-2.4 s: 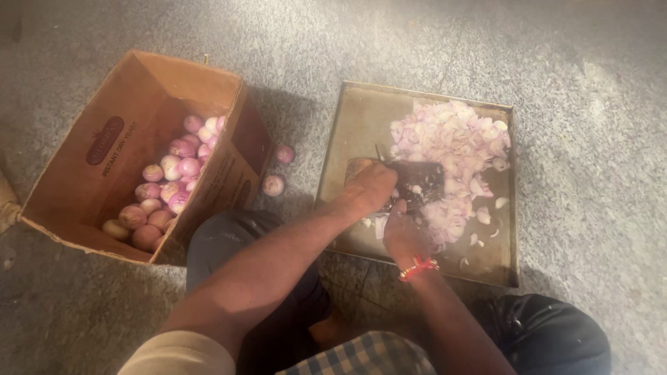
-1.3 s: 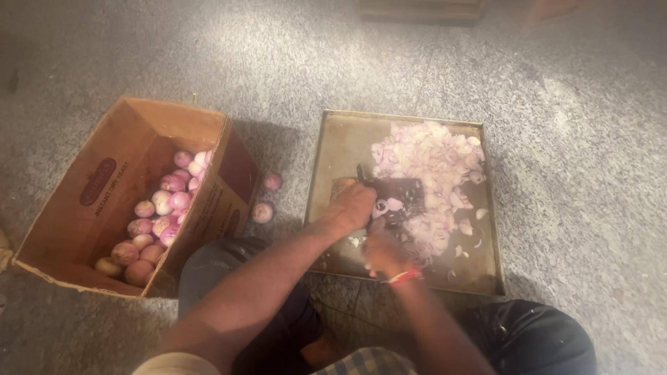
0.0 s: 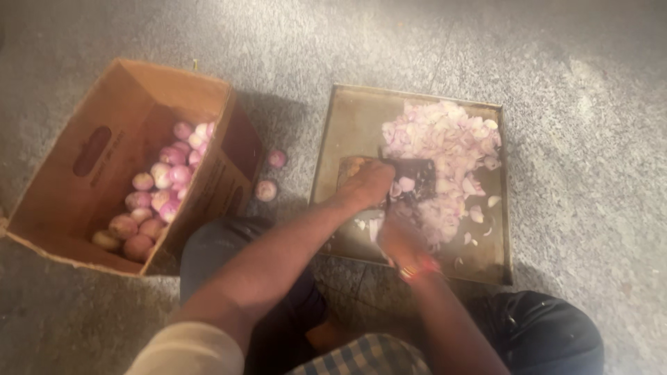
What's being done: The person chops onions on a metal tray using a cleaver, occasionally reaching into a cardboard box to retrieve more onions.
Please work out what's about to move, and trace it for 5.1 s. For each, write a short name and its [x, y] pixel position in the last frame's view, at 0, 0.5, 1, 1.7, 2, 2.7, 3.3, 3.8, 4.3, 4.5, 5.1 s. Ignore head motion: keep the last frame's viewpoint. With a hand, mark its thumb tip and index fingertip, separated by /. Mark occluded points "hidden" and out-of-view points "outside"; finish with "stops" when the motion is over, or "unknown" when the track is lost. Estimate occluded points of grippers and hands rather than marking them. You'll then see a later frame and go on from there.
dark-bladed knife: [387, 187] [388, 186] [387, 188] [387, 183] [385, 182] [440, 208] [378, 219] [388, 204] [384, 198] [384, 196] [380, 191]
peeled pink onion: [277, 158] [277, 158] [277, 158] [277, 158] [277, 158] [277, 158] [271, 159] [373, 200] [378, 202] [379, 199] [385, 200]
left hand: [384, 179]/[387, 180] [384, 177]/[385, 179] [386, 180]/[387, 181] [387, 177]/[388, 180] [386, 176]/[388, 177] [364, 210]/[394, 159] [286, 151]/[283, 152] [376, 197]/[373, 195] [380, 203]/[379, 202] [380, 209]/[379, 204] [388, 201]/[385, 199]
right hand: [392, 213]/[404, 191] [389, 224]/[401, 203] [393, 214]/[401, 197] [389, 217]/[405, 190] [380, 221]/[401, 198] [433, 247]/[445, 224] [387, 262]/[398, 241] [389, 252]/[402, 232] [392, 237]/[397, 229] [394, 239]/[401, 230] [387, 231]/[398, 214]

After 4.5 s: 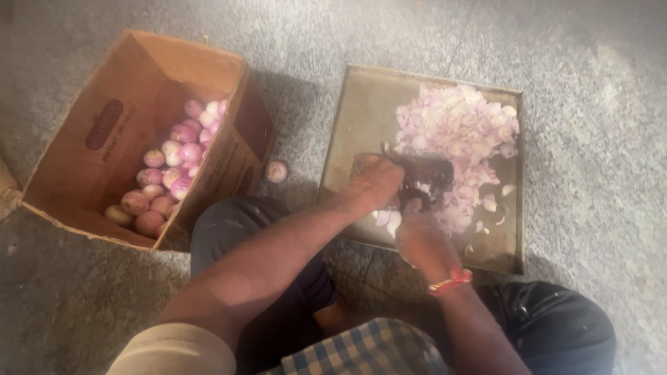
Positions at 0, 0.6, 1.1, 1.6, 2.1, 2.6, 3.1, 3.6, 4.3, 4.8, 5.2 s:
dark-bladed knife: [398, 182] [393, 178] [393, 179] [392, 178] [402, 185] [401, 185] [400, 182] [397, 175] [403, 186] [402, 188] [430, 201]
peeled pink onion: [393, 184] [399, 185] [400, 184] [401, 185] [404, 183] [408, 183] [408, 183] [410, 182] [414, 180] [422, 184] hidden
left hand: [393, 195]/[392, 190] [402, 187]/[398, 186] [400, 190]/[402, 191] [399, 184]/[393, 182] [396, 190]/[393, 184] [396, 188]/[397, 181] [396, 185]/[397, 183] [402, 191]/[399, 182] [402, 175]/[405, 176] [378, 182]/[387, 143] [368, 210]/[389, 151]
right hand: [406, 225]/[413, 217] [399, 218]/[411, 201] [398, 221]/[412, 193] [393, 217]/[410, 195] [407, 216]/[415, 205] [408, 220]/[415, 205] [400, 207]/[407, 197] [397, 208]/[407, 199] [404, 217]/[412, 203] [405, 228]/[414, 211] [428, 243]/[442, 225]

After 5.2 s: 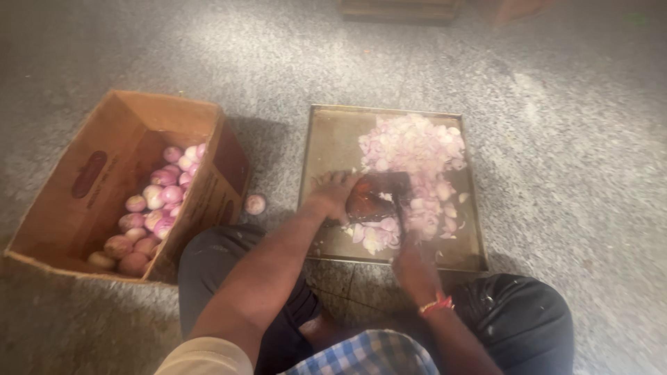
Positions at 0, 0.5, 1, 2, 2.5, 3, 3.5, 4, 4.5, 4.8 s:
dark-bladed knife: [400, 214] [372, 221] [375, 209] [370, 193] [366, 191] [362, 195] [360, 194] [369, 191] [368, 196] [371, 200]
peeled pale pink onion: [255, 204] [267, 196] [363, 200] [363, 193] [366, 192] [365, 193] [366, 192] [369, 190] stops
left hand: [345, 227]/[358, 172] [295, 203]/[287, 191] [363, 210]/[361, 181] [362, 203]/[363, 202] [361, 200]/[362, 199] [362, 201]/[362, 198] [358, 198]/[361, 195] [362, 191]/[360, 189] [364, 190]/[365, 190] [365, 190]/[366, 190]
right hand: [404, 253]/[414, 234] [381, 263]/[392, 239] [377, 248]/[392, 223] [380, 229]/[386, 216] [376, 225]/[383, 207] [372, 225]/[377, 213] [368, 228]/[373, 211] [381, 219]/[385, 215] [375, 217]/[379, 208] [378, 224]/[383, 214]

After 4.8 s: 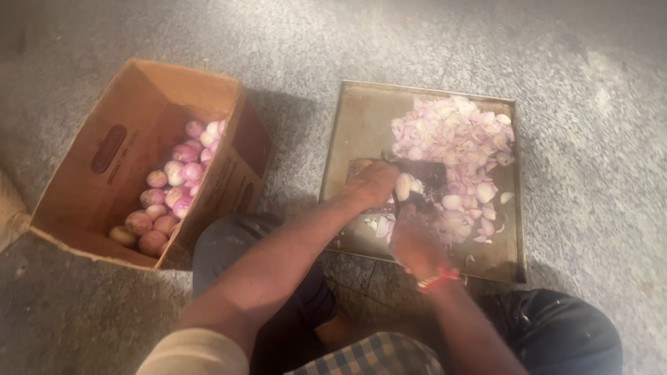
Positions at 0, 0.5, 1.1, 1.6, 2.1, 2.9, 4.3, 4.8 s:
dark-bladed knife: [395, 193] [392, 183] [395, 189] [394, 190] [392, 183] [394, 192] [432, 200] [420, 207]
peeled pale pink onion: [397, 186] [397, 178] [400, 184] [404, 181] [406, 179] [412, 182] hidden hidden
left hand: [389, 183]/[391, 183] [388, 180]/[392, 178] [389, 182]/[393, 180] [386, 183]/[388, 180] [387, 183]/[389, 181] [393, 185]/[395, 182] [240, 114]/[227, 87] [218, 183]/[207, 174]
right hand: [401, 220]/[408, 209] [396, 214]/[404, 200] [391, 217]/[397, 207] [392, 225]/[402, 206] [390, 224]/[405, 206] [388, 226]/[395, 221] [426, 241]/[436, 228] [410, 233]/[425, 222]

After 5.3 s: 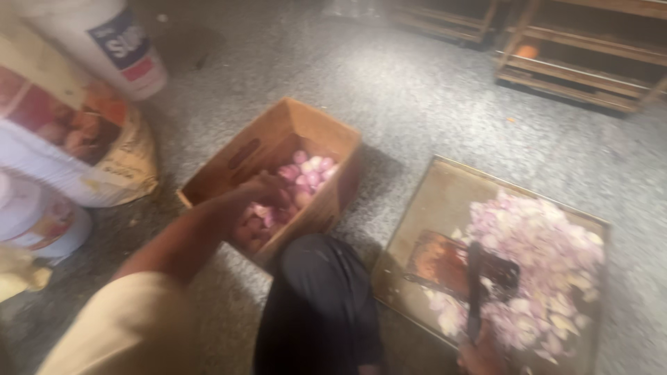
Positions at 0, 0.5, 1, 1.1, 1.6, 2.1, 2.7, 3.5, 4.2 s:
dark-bladed knife: [475, 292] [482, 301] [462, 293] [459, 293] [483, 298] [474, 289] [472, 293] [474, 300] [476, 301]
handful of three peeled onions: [275, 198] [400, 201] [378, 220] [376, 222] [384, 224] stops
handful of peeled purple onions: hidden hidden hidden hidden hidden [286, 221] [299, 133] [376, 249] [376, 249]
peeled purple onion: hidden hidden hidden hidden hidden hidden [297, 124] [376, 226] [460, 279]
left hand: [292, 166]/[281, 165] [421, 214]/[411, 207] [382, 234]/[386, 223] [394, 232]/[398, 220] [286, 179]/[293, 161] [315, 225]/[318, 218] [318, 137]/[315, 139] [393, 242]/[383, 237] [459, 289]/[469, 281]
right hand: [459, 330]/[475, 319] [468, 339]/[481, 326] [456, 339]/[469, 315] [454, 334]/[472, 310] [469, 336]/[478, 321] [465, 334]/[476, 317] [465, 336]/[474, 317] [467, 344]/[478, 325] [469, 346]/[485, 328]

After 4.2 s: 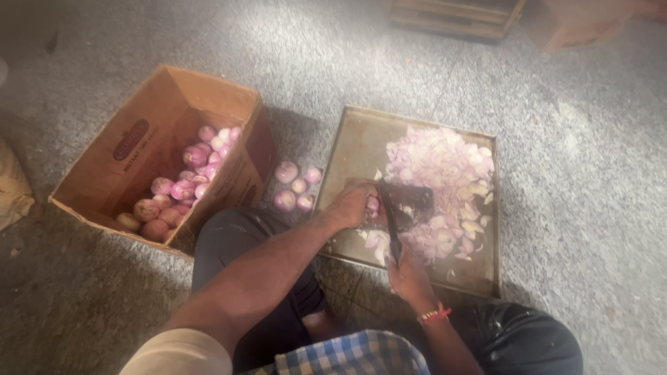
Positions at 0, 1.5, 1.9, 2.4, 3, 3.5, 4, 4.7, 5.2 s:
dark-bladed knife: [390, 221] [378, 200] [371, 202] [370, 196] [384, 204] [386, 206] [386, 206] [381, 199] [379, 198]
left hand: [372, 213]/[379, 204] [377, 205]/[375, 205] [377, 203]/[376, 201] [381, 199]/[374, 196] [376, 207]/[374, 209] [385, 200]/[386, 202] [379, 207]/[381, 197] [379, 198]/[381, 196] [378, 202]/[383, 189]
right hand: [391, 258]/[401, 241] [383, 234]/[393, 221] [377, 232]/[387, 214] [374, 231]/[388, 208] [396, 236]/[400, 231] [391, 234]/[399, 225] [390, 236]/[401, 224] [380, 234]/[393, 221] [380, 235]/[397, 218]

